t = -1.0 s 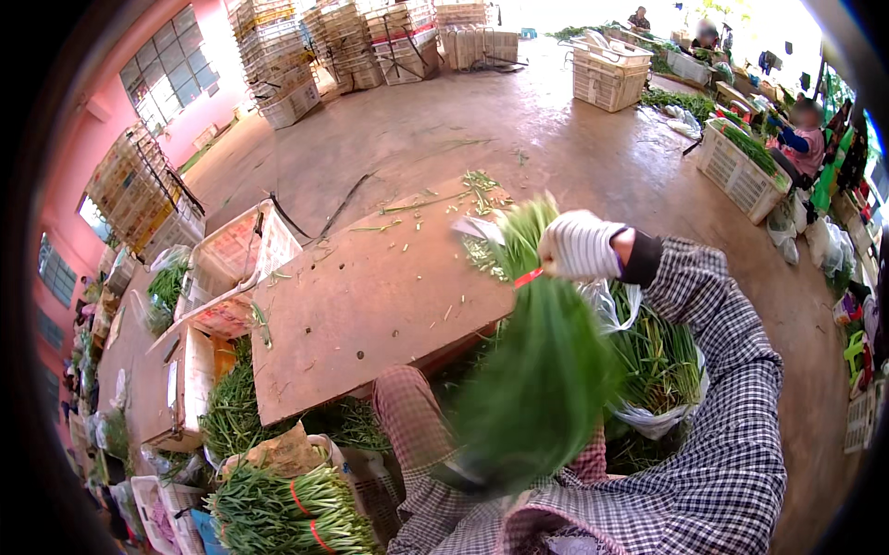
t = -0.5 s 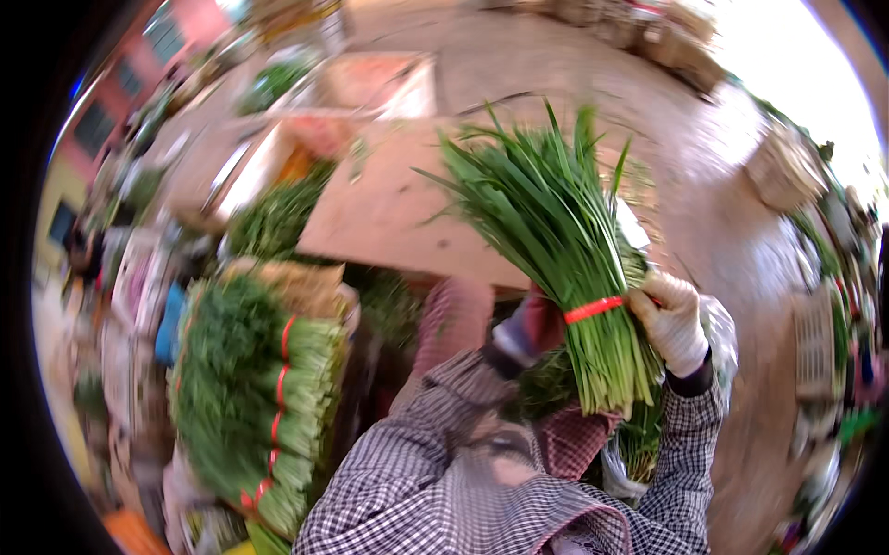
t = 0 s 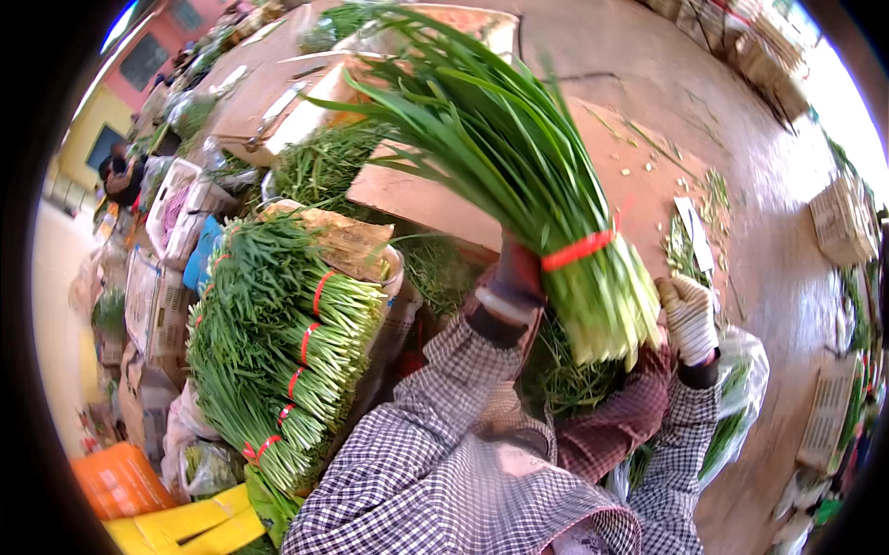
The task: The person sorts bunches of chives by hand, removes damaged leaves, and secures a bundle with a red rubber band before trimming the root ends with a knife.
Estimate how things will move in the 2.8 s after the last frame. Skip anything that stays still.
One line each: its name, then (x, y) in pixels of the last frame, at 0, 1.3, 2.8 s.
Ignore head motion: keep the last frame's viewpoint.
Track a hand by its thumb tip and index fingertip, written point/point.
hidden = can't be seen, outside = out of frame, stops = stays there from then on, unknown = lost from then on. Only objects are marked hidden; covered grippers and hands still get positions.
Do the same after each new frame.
chive bundle with red rubber band: (535, 194) (597, 215) (592, 225)
left hand: (505, 210)/(566, 199) (603, 264)/(628, 209) (607, 276)/(633, 215)
right hand: (656, 282)/(656, 291) (641, 276)/(646, 270) (698, 279)/(708, 270)

